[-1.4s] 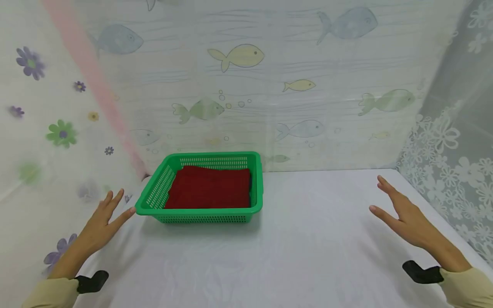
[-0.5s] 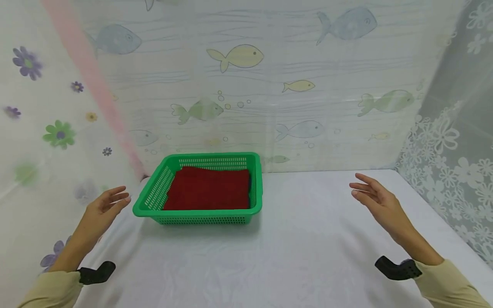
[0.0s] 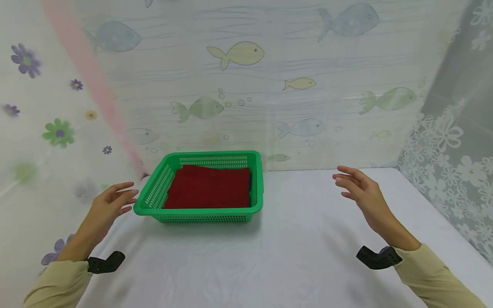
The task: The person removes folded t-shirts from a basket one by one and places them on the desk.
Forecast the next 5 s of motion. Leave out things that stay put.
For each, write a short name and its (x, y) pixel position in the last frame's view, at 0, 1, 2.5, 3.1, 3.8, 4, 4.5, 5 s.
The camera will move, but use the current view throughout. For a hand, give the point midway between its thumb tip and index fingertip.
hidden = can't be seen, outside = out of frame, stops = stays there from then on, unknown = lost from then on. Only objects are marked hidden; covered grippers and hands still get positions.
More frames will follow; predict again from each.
left hand: (133, 188) (149, 181) (172, 184) (174, 184) (176, 190) (176, 191) (177, 192) (177, 184)
right hand: (333, 174) (285, 167) (237, 174) (226, 181) (227, 185) (227, 185) (227, 184) (224, 178)

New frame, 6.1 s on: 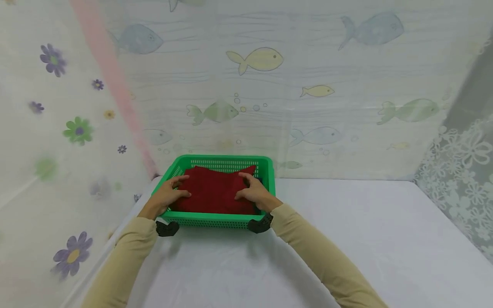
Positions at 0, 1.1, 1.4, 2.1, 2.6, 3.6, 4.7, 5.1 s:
folded red t-shirt: (218, 192) (217, 187) (221, 184) (233, 181) (244, 181) (276, 182) (326, 188) (342, 191)
left hand: (188, 184) (188, 174) (191, 171) (198, 168) (207, 168) (235, 172) (280, 177) (295, 179)
right hand: (235, 185) (240, 171) (243, 167) (257, 164) (268, 164) (306, 168) (357, 172) (373, 176)

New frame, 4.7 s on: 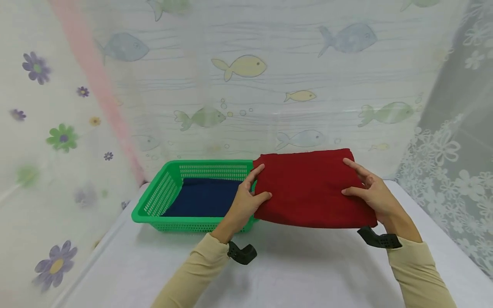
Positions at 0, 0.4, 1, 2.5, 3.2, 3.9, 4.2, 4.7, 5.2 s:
folded red t-shirt: (310, 188) (325, 190) (331, 194) (331, 203) (329, 207) (330, 212) stops
left hand: (266, 179) (280, 180) (292, 186) (299, 196) (299, 201) (297, 208) (297, 211) (296, 214) (296, 215)
right hand: (339, 172) (353, 175) (360, 178) (356, 189) (354, 193) (354, 201) (355, 205) (356, 208) (357, 209)

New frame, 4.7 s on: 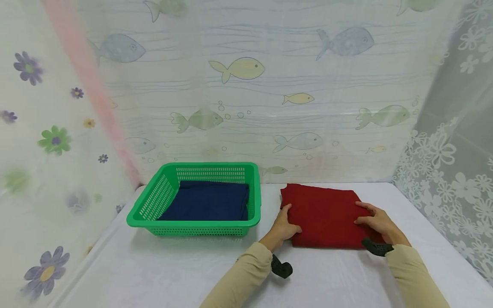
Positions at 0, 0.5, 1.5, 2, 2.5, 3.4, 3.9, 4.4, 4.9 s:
left hand: (294, 217) (294, 218) (292, 225) (291, 235) (280, 239) (246, 218) (223, 196) (207, 179) (198, 170)
right hand: (354, 210) (355, 212) (350, 207) (339, 207) (322, 210) (283, 197) (263, 187) (249, 177) (239, 172)

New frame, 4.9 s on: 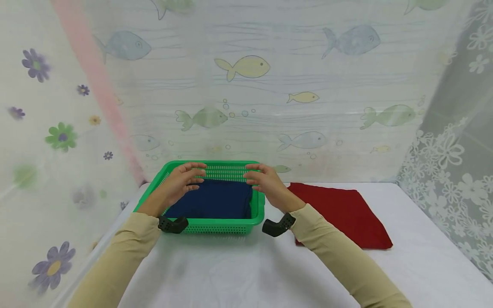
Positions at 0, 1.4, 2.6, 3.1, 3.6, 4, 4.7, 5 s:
left hand: (202, 168) (189, 179) (186, 190) (189, 191) (188, 194) (189, 193) (189, 187) (188, 183)
right hand: (243, 171) (228, 181) (228, 189) (228, 192) stops

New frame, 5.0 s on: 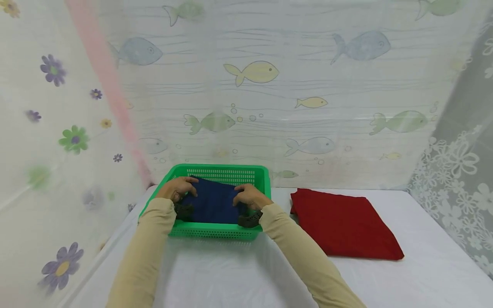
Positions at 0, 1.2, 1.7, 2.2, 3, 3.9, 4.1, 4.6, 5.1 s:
folded navy blue t-shirt: (215, 203) (221, 190) (227, 188) (235, 192) (262, 210) (297, 236) (309, 245) (341, 262) (361, 275)
left hand: (195, 187) (194, 170) (196, 168) (201, 171) (221, 190) (249, 214) (259, 221) (287, 240) (307, 258)
right hand: (231, 196) (243, 174) (254, 170) (266, 171) (298, 186) (337, 212) (352, 220) (383, 239) (399, 250)

